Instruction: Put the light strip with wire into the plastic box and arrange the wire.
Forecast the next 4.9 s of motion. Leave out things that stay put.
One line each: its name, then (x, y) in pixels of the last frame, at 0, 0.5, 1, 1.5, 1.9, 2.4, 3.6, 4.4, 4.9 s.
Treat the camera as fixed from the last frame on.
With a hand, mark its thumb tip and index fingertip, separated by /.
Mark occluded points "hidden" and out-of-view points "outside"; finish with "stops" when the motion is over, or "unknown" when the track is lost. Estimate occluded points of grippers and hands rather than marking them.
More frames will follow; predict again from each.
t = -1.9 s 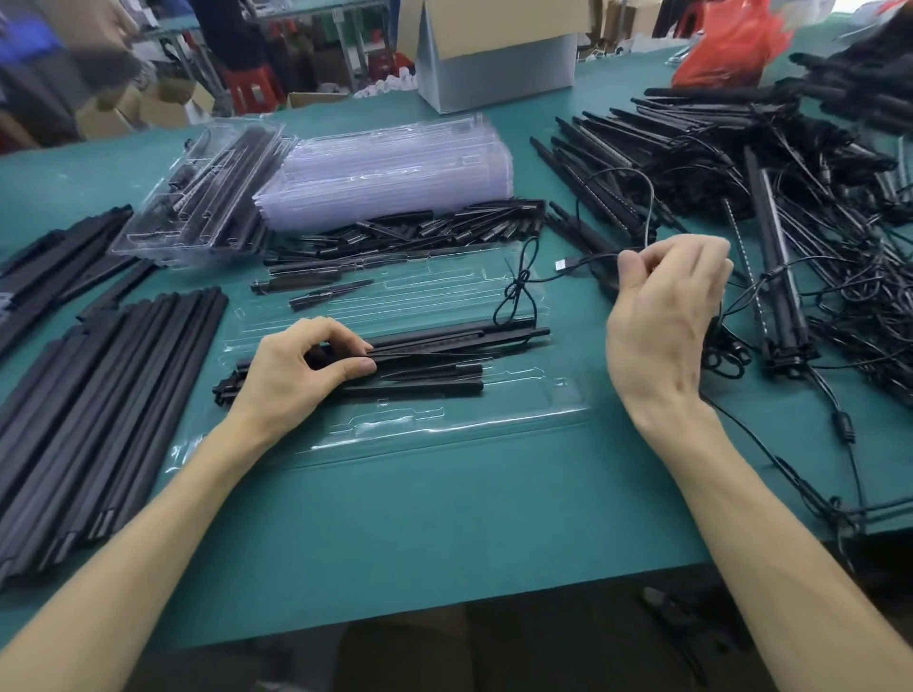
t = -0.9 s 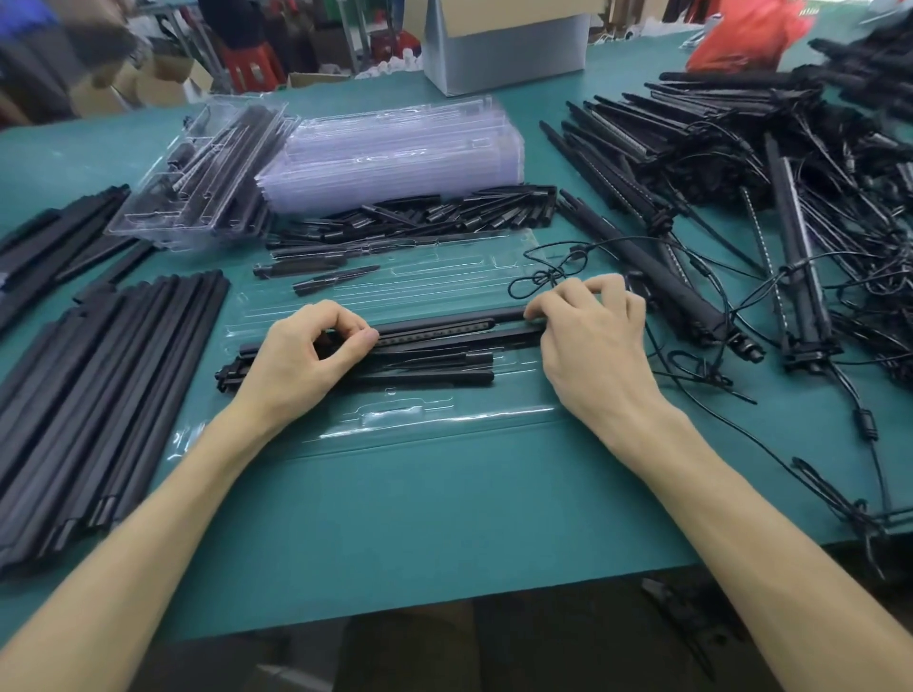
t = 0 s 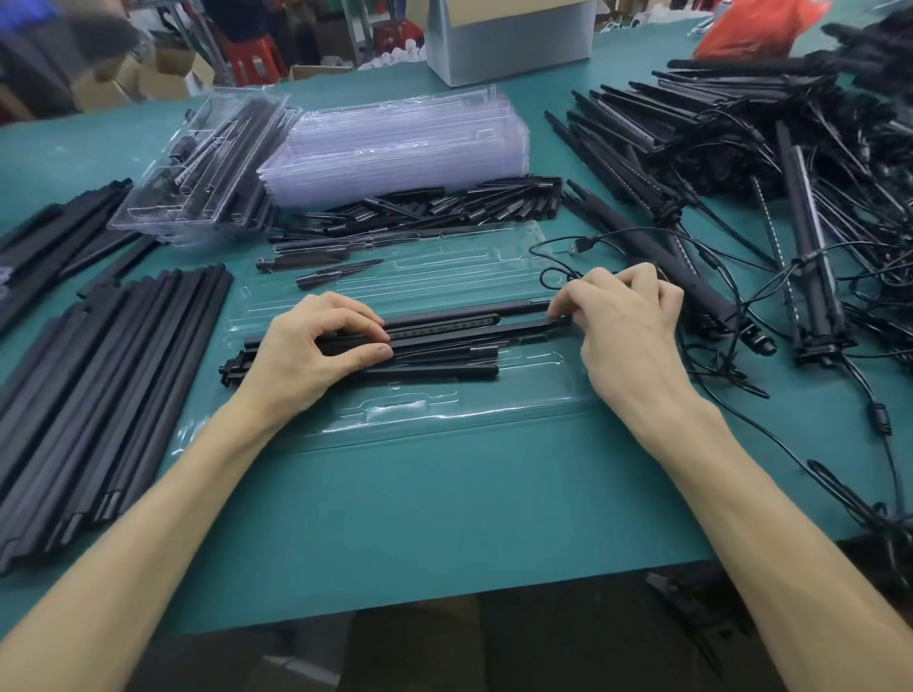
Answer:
left hand: (389, 354)/(385, 344) (388, 347)/(381, 342) (387, 348)/(378, 342) (386, 346)/(372, 352) (387, 345)/(372, 349) (397, 355)/(403, 323) stops
right hand: (615, 332)/(560, 311) (597, 312)/(581, 305) (573, 299)/(595, 307) (567, 295)/(591, 308) (534, 322)/(569, 338) (599, 306)/(580, 278) (507, 338)/(487, 335) (598, 293)/(599, 260) (620, 257)/(613, 242)

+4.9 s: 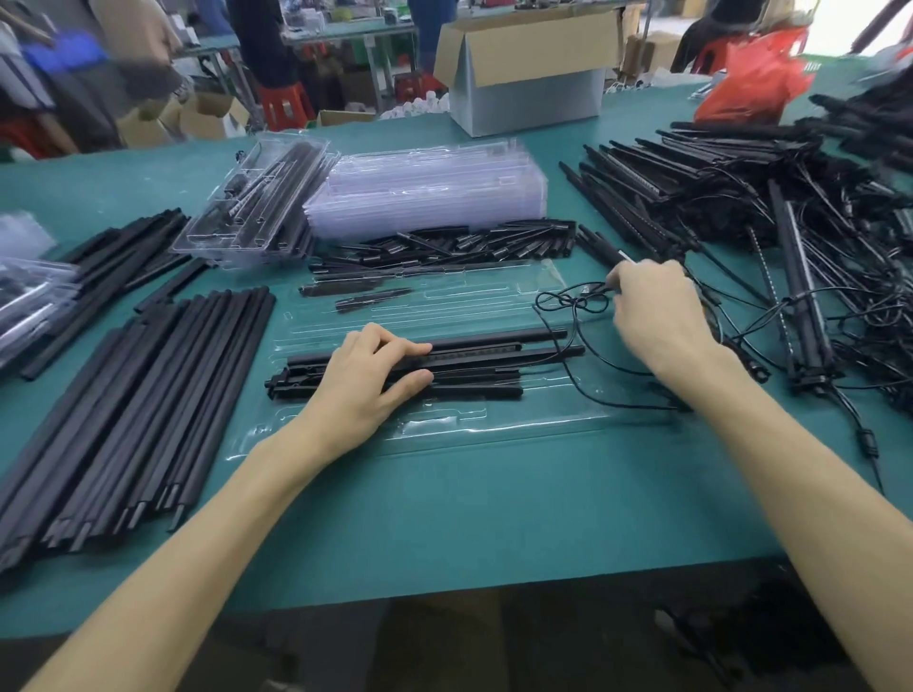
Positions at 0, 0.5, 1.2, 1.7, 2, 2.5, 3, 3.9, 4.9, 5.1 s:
right hand: (629, 294)/(623, 281) (641, 303)/(628, 300) (594, 311)/(586, 284) (588, 265)/(590, 261) (583, 237)/(573, 220) (599, 320)/(558, 295) (618, 300)/(603, 292) (646, 308)/(633, 305) (569, 322)/(579, 313) (581, 305)/(596, 300)

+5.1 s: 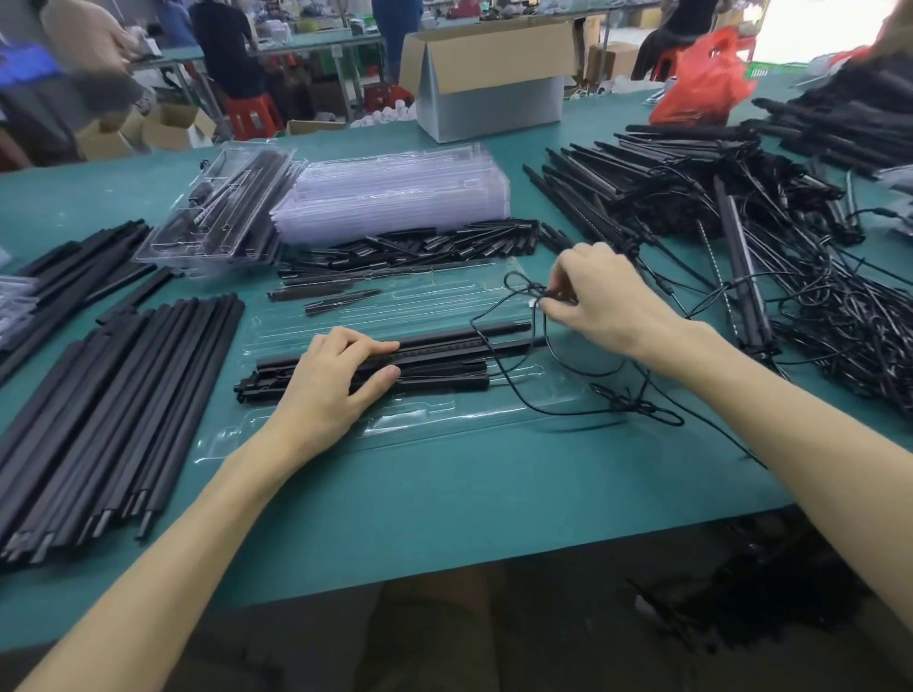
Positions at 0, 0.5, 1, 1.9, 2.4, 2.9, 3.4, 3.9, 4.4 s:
left hand: (393, 367)/(395, 343) (393, 373)/(393, 348) (487, 297)/(500, 302) (489, 340)/(492, 340) (483, 341)/(488, 343) (482, 343)/(491, 343) (510, 386)/(520, 367) (471, 366)/(440, 317) (473, 377)/(465, 338)
right hand: (543, 298)/(557, 293) (549, 239)/(568, 234) (505, 258)/(522, 252) (585, 295)/(580, 298) (618, 283)/(618, 268) (577, 334)/(569, 320) (525, 261)/(531, 258) (535, 258)/(550, 257) (565, 281)/(574, 281)

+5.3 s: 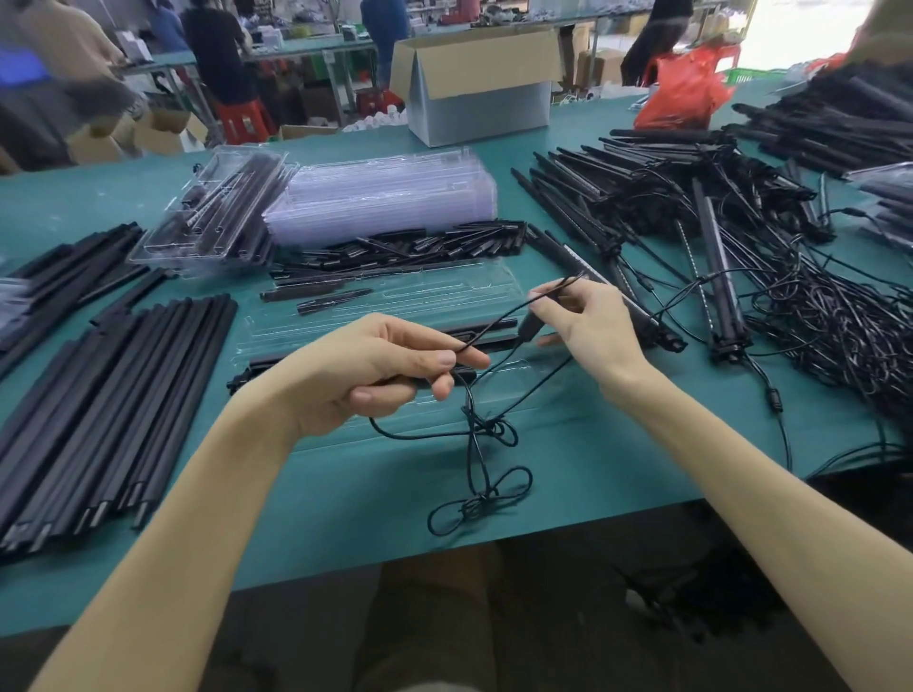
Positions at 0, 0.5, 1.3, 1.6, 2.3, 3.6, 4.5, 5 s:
left hand: (450, 366)/(479, 366) (420, 335)/(434, 376) (456, 365)/(443, 364) (475, 370)/(433, 365) (483, 360)/(431, 364) (480, 358)/(440, 367) (388, 368)/(398, 349) (276, 364)/(288, 361)
right hand: (533, 297)/(531, 301) (533, 275)/(540, 306) (497, 332)/(513, 338) (499, 331)/(512, 339) (527, 304)/(564, 327) (572, 274)/(571, 200) (400, 377)/(431, 349) (388, 410)/(387, 384)

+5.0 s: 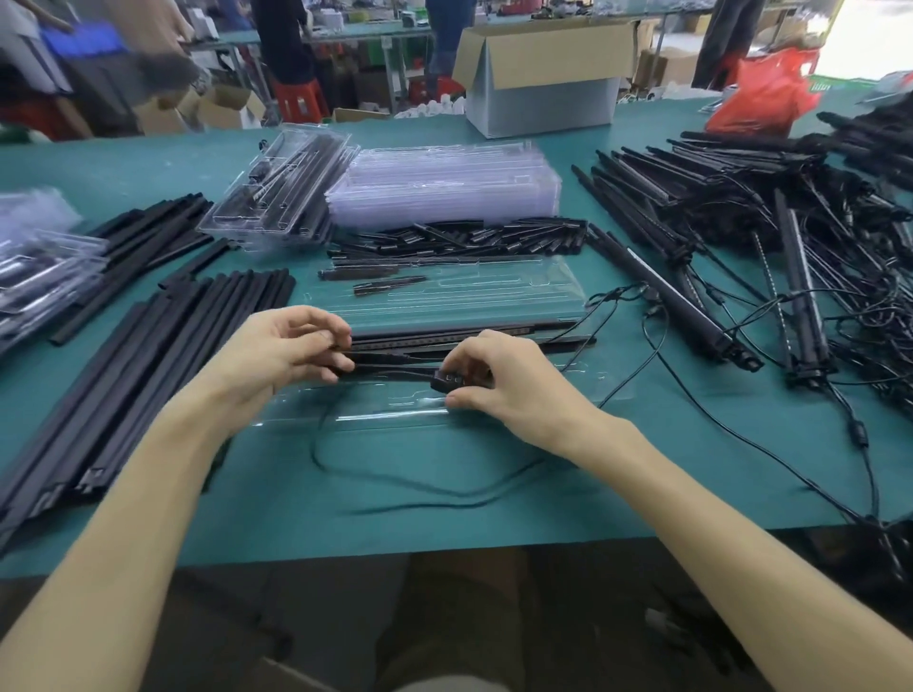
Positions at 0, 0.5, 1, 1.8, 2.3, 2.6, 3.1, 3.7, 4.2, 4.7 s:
left hand: (335, 342)/(346, 340) (423, 391)/(422, 387) (435, 402)/(423, 392) (433, 407)/(419, 393) (526, 371)/(520, 353) (536, 374)/(535, 344) (484, 335)/(499, 333) (530, 370)/(528, 332) (541, 377)/(528, 328) (514, 347)/(517, 332)
right hand: (442, 399)/(442, 373) (449, 391)/(439, 379) (451, 392)/(453, 386) (454, 392)/(455, 386) (638, 315)/(626, 299) (623, 294)/(615, 295) (552, 363)/(534, 352) (551, 384)/(542, 378) (559, 387)/(549, 378) (541, 394)/(547, 335)

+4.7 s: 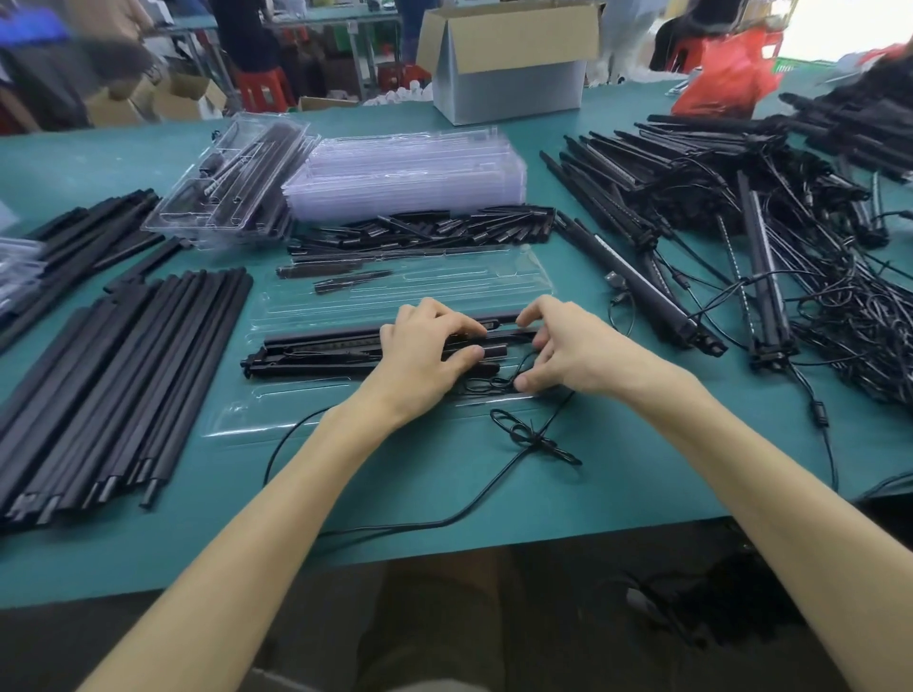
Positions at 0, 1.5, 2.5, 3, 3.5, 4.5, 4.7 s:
left hand: (482, 343)/(485, 326) (496, 380)/(493, 359) (487, 388)/(490, 356) (492, 387)/(495, 350) (472, 376)/(473, 354) (319, 417)/(324, 411) (267, 413)/(273, 408)
right hand: (511, 390)/(516, 329) (514, 382)/(524, 355) (514, 377)/(524, 369) stops

